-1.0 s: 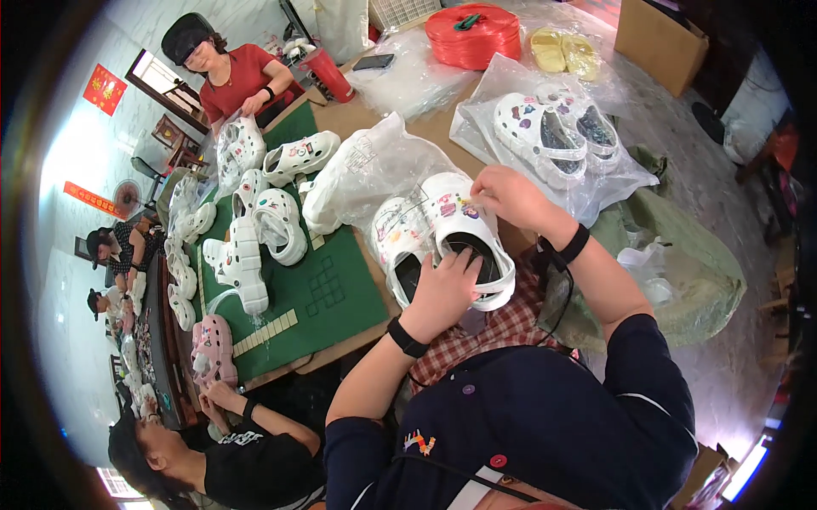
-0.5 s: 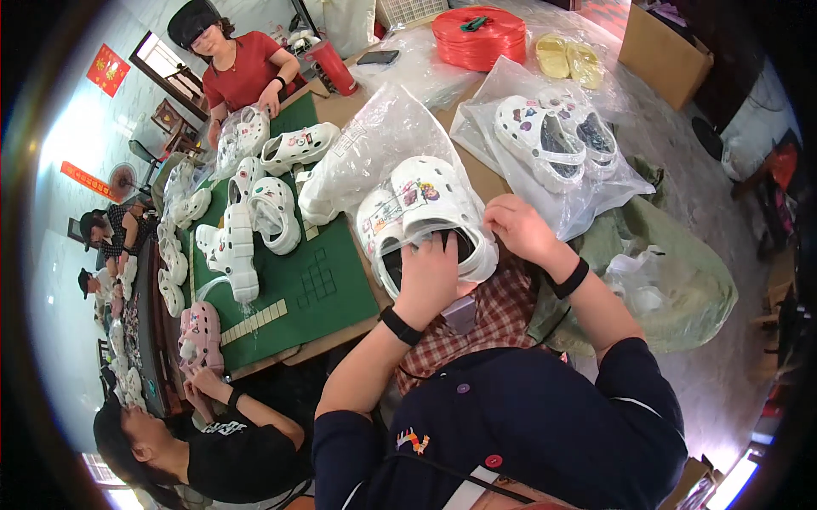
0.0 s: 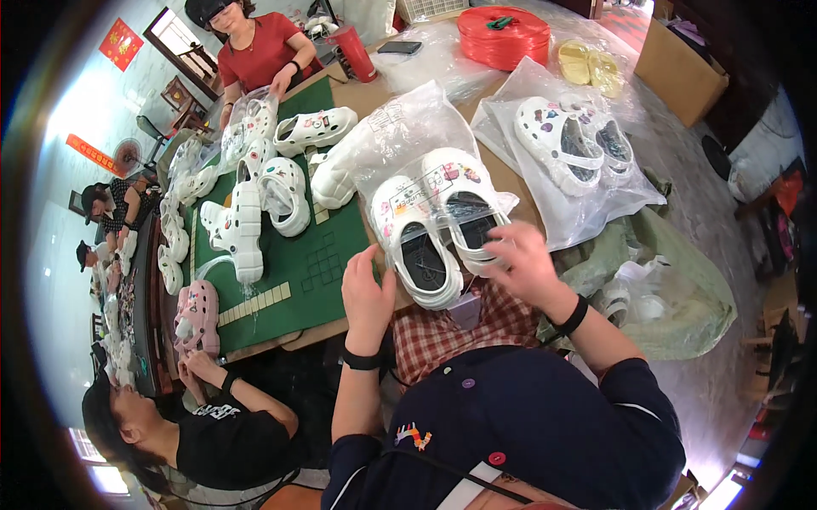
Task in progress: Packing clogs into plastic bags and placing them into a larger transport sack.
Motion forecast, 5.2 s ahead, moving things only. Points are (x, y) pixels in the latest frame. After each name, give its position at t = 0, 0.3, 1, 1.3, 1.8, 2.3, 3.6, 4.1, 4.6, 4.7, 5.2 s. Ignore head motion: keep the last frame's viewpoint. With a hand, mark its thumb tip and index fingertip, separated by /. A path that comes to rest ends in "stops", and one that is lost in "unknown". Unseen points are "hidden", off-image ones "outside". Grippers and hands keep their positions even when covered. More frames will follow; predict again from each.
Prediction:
white clog with charms: (467, 207) (465, 209) (463, 199) (455, 190) (451, 196) (451, 189) (450, 191) (450, 185) stops
white clog with charms: (414, 240) (404, 238) (398, 215) (399, 217) (390, 216) (390, 216) (390, 216) (390, 216) (390, 216) (390, 216) (401, 212)
clear plastic bag: (415, 156) (416, 159) (424, 189) (420, 188) (415, 192) (426, 186) (434, 212) (437, 212) (435, 207) (437, 209) (440, 216)
left hand: (390, 269)/(376, 249) (394, 271)/(389, 266) (428, 286)/(410, 281) (420, 274)/(414, 284) (441, 287)/(411, 265) (496, 247)/(478, 207) (419, 292)/(413, 265) (488, 241)/(502, 210) (477, 246)/(489, 222) (480, 271)/(494, 252) (390, 243)/(375, 236)
right hand: (489, 269)/(490, 246) (450, 293)/(433, 282) (504, 261)/(533, 212) (474, 245)/(505, 204) (496, 174)/(491, 176) (510, 203)/(505, 202) (450, 287)/(431, 256) (526, 230)/(527, 214) (515, 244)/(515, 239) (522, 243)/(523, 237) (495, 206)/(517, 182)

